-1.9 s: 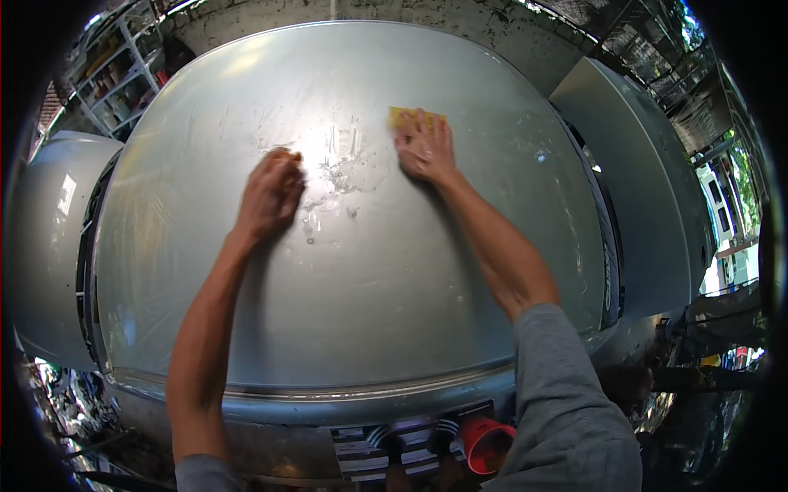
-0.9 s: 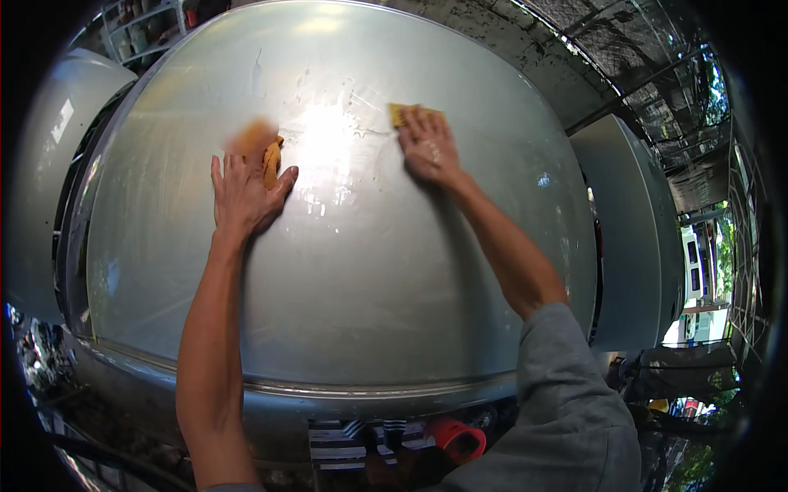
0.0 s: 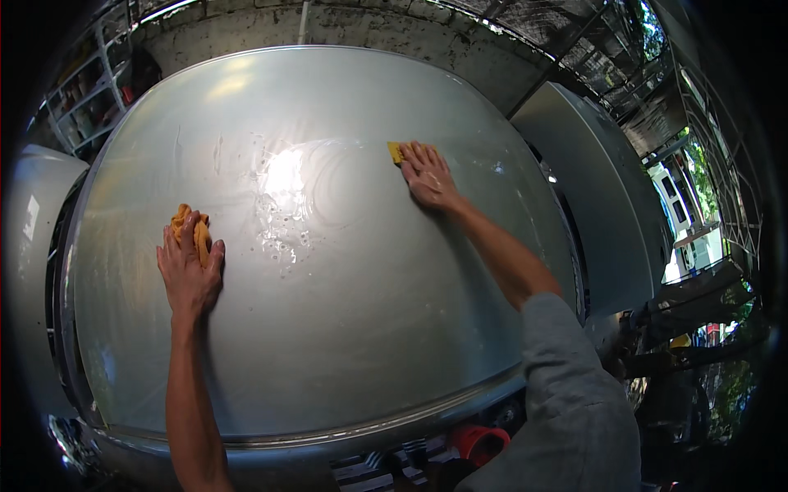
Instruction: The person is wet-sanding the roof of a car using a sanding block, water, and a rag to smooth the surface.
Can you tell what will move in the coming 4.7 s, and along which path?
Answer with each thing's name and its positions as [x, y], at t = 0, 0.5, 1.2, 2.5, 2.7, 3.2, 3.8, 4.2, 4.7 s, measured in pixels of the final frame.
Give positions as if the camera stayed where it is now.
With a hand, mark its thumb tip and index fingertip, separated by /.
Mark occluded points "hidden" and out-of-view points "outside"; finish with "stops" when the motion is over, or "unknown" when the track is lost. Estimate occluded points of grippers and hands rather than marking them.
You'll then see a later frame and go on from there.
orange rag: [192, 232] [173, 246] [189, 235] [183, 237] [183, 239] [179, 238] [184, 234] [364, 250] [230, 295]
yellow sanding block: [408, 154] [401, 190] [323, 164] [328, 233] [324, 228] [431, 185] [363, 173] [302, 298] [322, 183]
left hand: [213, 246]/[193, 215] [196, 259]/[177, 226] [214, 250]/[191, 218] [206, 250]/[185, 217] [205, 254]/[184, 223] [201, 248]/[184, 217] [202, 234]/[187, 228] [364, 261]/[352, 256] [248, 313]/[220, 289]
right hand: [404, 179]/[401, 157] [402, 203]/[390, 180] [314, 178]/[306, 155] [326, 228]/[312, 199] [342, 254]/[327, 221] [423, 193]/[419, 171] [359, 188]/[363, 159] [326, 310]/[317, 258] [303, 233]/[303, 198]

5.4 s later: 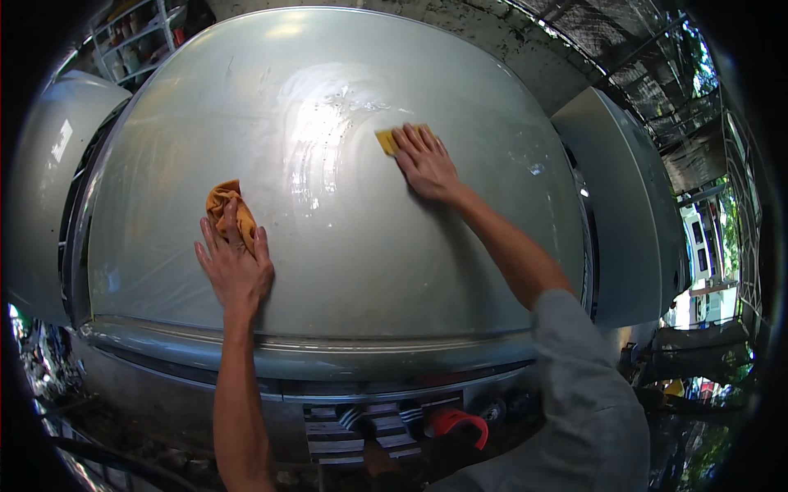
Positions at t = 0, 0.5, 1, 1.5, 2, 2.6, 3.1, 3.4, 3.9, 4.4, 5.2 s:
orange rag: [230, 213] [218, 218] [214, 219] [235, 200] [210, 249] [219, 249] [215, 236] [209, 238] [220, 236] [225, 272] [213, 271]
yellow sanding block: [400, 139] [391, 189] [448, 211] [369, 150] [326, 283] [301, 295] [354, 297] [380, 293] [357, 174] [403, 305] [456, 305]
left hand: [263, 230]/[236, 197] [241, 239]/[215, 207] [239, 237]/[215, 205] [260, 216]/[235, 187] [240, 251]/[209, 230] [244, 255]/[212, 232] [241, 245]/[211, 222] [237, 248]/[208, 225] [242, 240]/[212, 215] [232, 257]/[201, 236] [227, 256]/[198, 230]
right hand: [399, 168]/[398, 141] [412, 218]/[400, 189] [448, 217]/[436, 189] [358, 195]/[345, 166] [362, 294]/[336, 277] [339, 317]/[308, 311] [354, 303]/[326, 290] [382, 297]/[355, 274] [381, 209]/[364, 185] [438, 327]/[410, 322] [472, 322]/[449, 322]

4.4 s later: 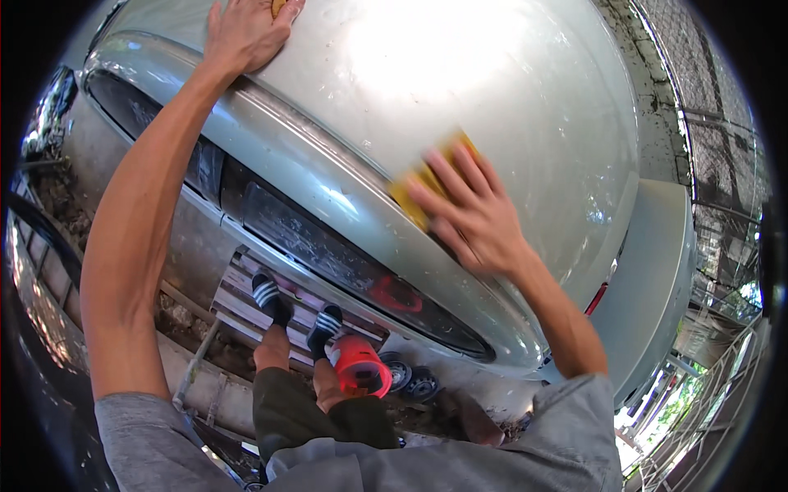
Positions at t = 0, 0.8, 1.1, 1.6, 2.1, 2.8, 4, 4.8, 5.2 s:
orange rag: [280, 6] outside outside outside outside outside [450, 63] outside outside
yellow sanding block: [435, 180] [487, 229] [480, 224] [498, 198] [523, 229] [471, 25] [514, 222] [574, 169] [533, 47]
left hand: outside outside outside outside [301, 0]/outside [314, 15]/outside [450, 81]/[456, 69] outside outside
right hand: [453, 236]/[428, 204] [487, 262]/[466, 239] [490, 275]/[468, 256] [502, 207]/[512, 169] [499, 246]/[502, 206] [439, 23]/[462, 8] [456, 169]/[487, 202] [528, 125]/[557, 134] [480, 30]/[505, 25]

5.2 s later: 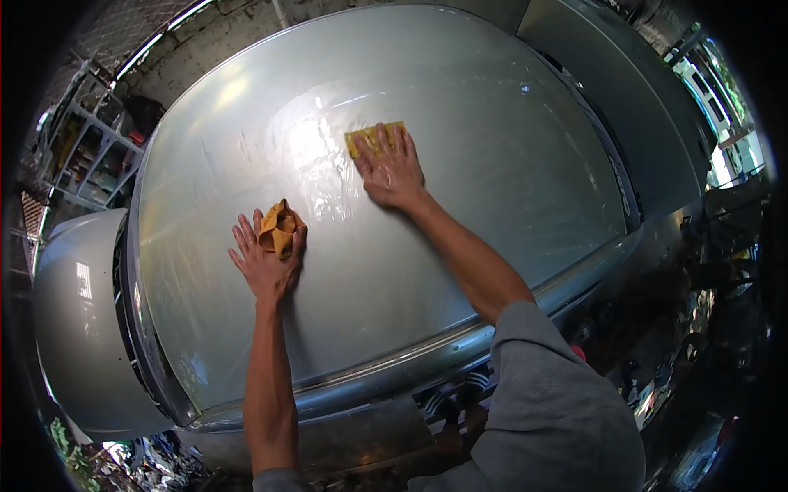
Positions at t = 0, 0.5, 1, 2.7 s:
orange rag: [280, 229] [256, 244] [231, 244] [583, 330]
yellow sanding block: [376, 140] [367, 221] [396, 239] hidden
left hand: [292, 238]/[247, 218] [277, 246]/[236, 225] [254, 242]/[219, 224] [575, 334]/[580, 325]
right hand: [350, 183]/[348, 153] [368, 243]/[357, 212] [399, 249]/[410, 212] [548, 356]/[550, 349]

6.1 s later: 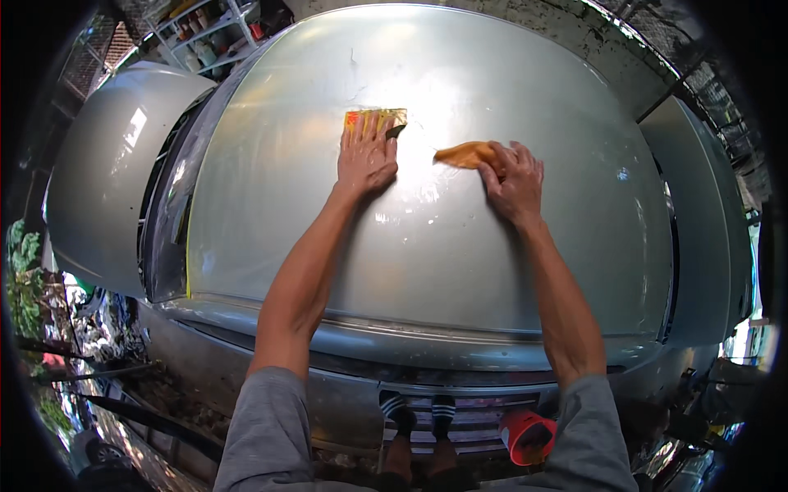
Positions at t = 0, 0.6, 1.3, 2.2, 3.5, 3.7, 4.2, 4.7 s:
orange rag: [473, 155] [499, 145] [494, 145] [496, 147] [495, 147] [504, 152] stops
yellow sanding block: [376, 123] [419, 116] [340, 98] [345, 77] [404, 72] [363, 113] [343, 97] [367, 88]
left hand: [400, 150]/[394, 122] [429, 143]/[430, 118] [354, 125]/[354, 104] [351, 116]/[352, 95] [412, 103]/[415, 83] [368, 131]/[375, 109] [345, 130]/[348, 107] [368, 107]/[374, 87]
right hand: [490, 170]/[501, 146] [498, 170]/[521, 144] stops

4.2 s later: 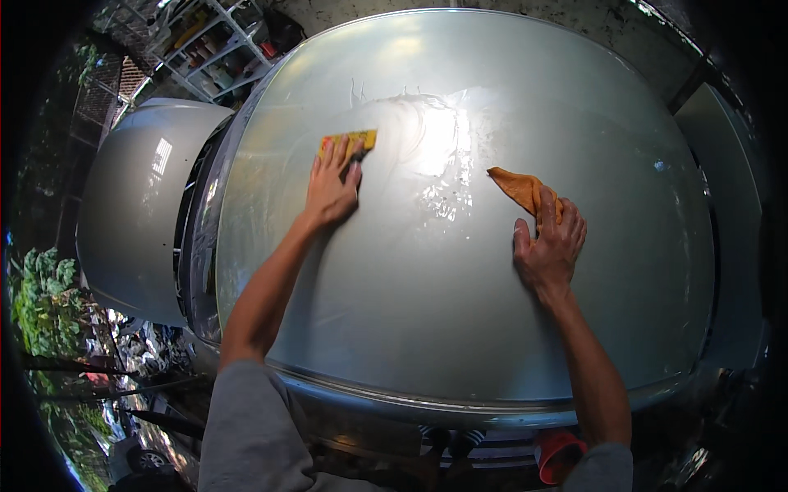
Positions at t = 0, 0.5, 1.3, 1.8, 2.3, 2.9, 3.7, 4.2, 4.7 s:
yellow sanding block: [348, 144] [373, 130] [435, 100] [354, 245] [284, 170] [315, 232] [337, 146] [434, 151] [356, 284]
left hand: [355, 182]/[355, 153] [376, 152]/[381, 127] [445, 133]/[449, 106] [358, 259]/[364, 225] [296, 199]/[295, 173] [318, 246]/[319, 214] [347, 174]/[345, 147] [423, 196]/[430, 163] [349, 288]/[348, 254]

